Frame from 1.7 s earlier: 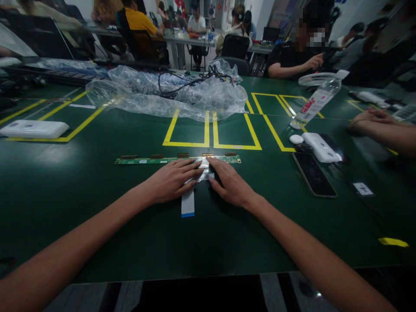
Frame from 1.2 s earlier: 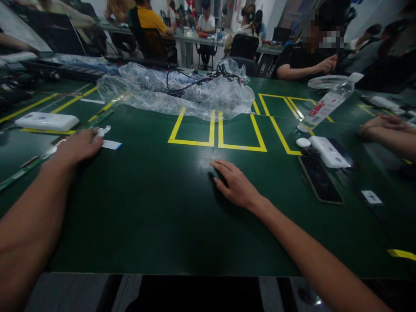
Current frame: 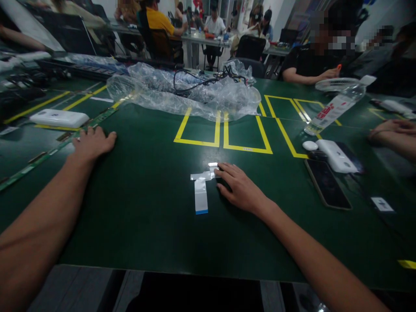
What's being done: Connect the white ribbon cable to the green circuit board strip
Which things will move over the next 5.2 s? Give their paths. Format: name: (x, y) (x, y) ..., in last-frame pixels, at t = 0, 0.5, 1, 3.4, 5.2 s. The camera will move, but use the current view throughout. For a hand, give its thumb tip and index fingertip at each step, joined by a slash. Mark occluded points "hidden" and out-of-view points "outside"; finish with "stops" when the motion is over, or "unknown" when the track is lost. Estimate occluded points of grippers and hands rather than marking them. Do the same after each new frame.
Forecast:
green circuit board strip: (73, 136) (128, 139) (195, 157) hidden (77, 135)
white ribbon cable: (202, 186) (202, 187) (201, 191) (204, 189) (114, 136)
left hand: (120, 129)/(103, 127) (161, 144)/(157, 136) (211, 188)/(214, 168) unknown

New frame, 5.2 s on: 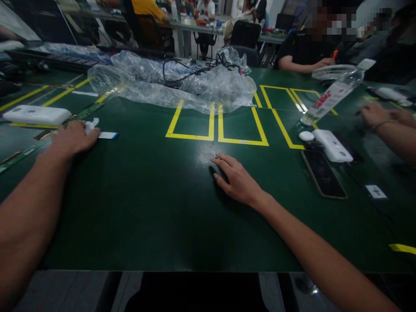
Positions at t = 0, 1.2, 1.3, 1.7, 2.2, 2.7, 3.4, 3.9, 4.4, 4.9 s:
green circuit board strip: (55, 133) (66, 134) (66, 134) (170, 147) (172, 158) (167, 154) (62, 135) stops
white ribbon cable: (99, 133) (196, 185) (196, 186) (194, 186) (195, 191) (193, 183) (127, 137) (197, 187) stops
right hand: (216, 175)/(210, 159) (213, 181)/(208, 164) (213, 181)/(208, 164) (211, 182)/(207, 164) (210, 180)/(206, 163) (215, 175)/(209, 155) (216, 176)/(209, 159) (213, 180)/(205, 164) stops

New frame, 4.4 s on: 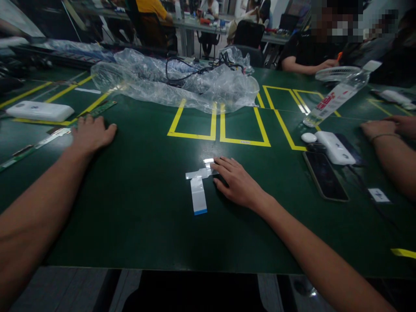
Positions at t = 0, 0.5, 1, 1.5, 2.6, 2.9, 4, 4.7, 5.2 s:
green circuit board strip: (64, 131) (66, 133) (160, 140) (178, 156) (84, 133) (64, 129) (64, 129) (91, 132) (180, 149)
white ribbon cable: (198, 186) (198, 186) (198, 186) (194, 192) (138, 145) (126, 135) (193, 180) (193, 180) (192, 185)
left hand: (121, 124)/(105, 120) (115, 123)/(97, 131) (194, 163)/(190, 145) (209, 186)/(209, 164) unknown

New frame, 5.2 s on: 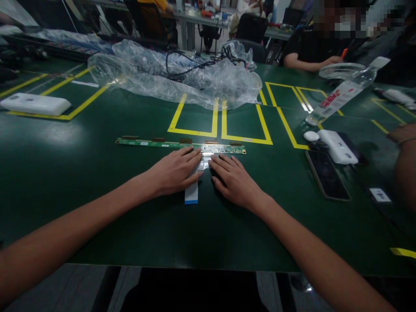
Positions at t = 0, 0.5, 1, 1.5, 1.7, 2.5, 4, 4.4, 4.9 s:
green circuit board strip: (181, 146) (174, 149) (173, 148) (174, 149) (174, 150) (176, 152) (64, 128) stops
white ribbon cable: (193, 182) (194, 181) (194, 179) (196, 181) (198, 182) (198, 187) (139, 132) (199, 187) (199, 185)
left hand: (202, 172)/(202, 153) (202, 168)/(202, 150) (199, 166)/(198, 151) (200, 171)/(202, 152) (198, 173)/(202, 155) (202, 176)/(207, 157) (140, 126)/(138, 119) (201, 178)/(211, 161) (135, 121)/(125, 114)

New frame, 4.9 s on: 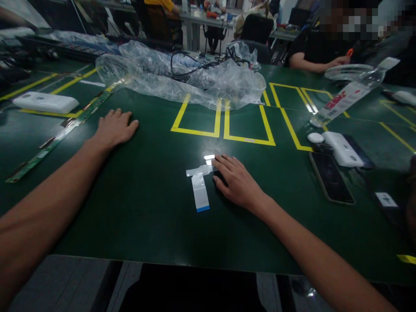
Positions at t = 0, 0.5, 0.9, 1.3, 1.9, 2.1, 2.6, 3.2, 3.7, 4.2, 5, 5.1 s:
green circuit board strip: (72, 126) (73, 126) (121, 129) (179, 149) (177, 155) (175, 153) (74, 126) (71, 123) (71, 123) (72, 122) (175, 140) (178, 143)
white ribbon cable: (200, 184) (200, 184) (200, 184) (198, 190) (201, 188) (200, 185) (118, 122) (191, 166) (197, 177) (198, 179) stops
left hand: (139, 120)/(130, 113) (125, 116)/(116, 112) (167, 132)/(161, 122) (210, 179)/(213, 158) (209, 183)/(211, 161) (206, 174)/(208, 156) (121, 118)/(112, 114) (195, 161)/(200, 145) (165, 130)/(158, 120) (149, 133)/(137, 124) (199, 164)/(202, 146) (202, 170)/(206, 151)

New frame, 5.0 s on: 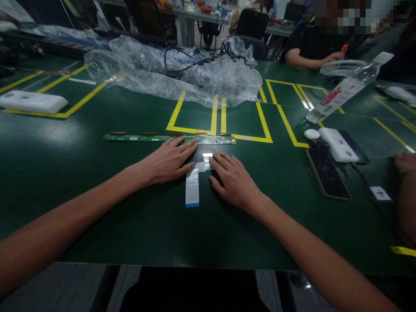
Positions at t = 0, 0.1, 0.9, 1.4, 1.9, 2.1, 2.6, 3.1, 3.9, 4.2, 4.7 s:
green circuit board strip: (170, 139) (173, 142) (180, 150) (114, 130) (63, 121) (81, 121) (113, 121) (90, 121) (49, 122) (52, 121) (97, 122)
white ribbon cable: (193, 180) (193, 180) (196, 186) (152, 137) (104, 121) (128, 126) (154, 132) (167, 147) (195, 178) (196, 180) (197, 183)
left hand: (195, 164)/(199, 145) (199, 169)/(202, 150) (204, 179)/(209, 158) (153, 130)/(149, 124) (106, 118)/(97, 112) (128, 121)/(123, 120) (155, 128)/(149, 122) unknown

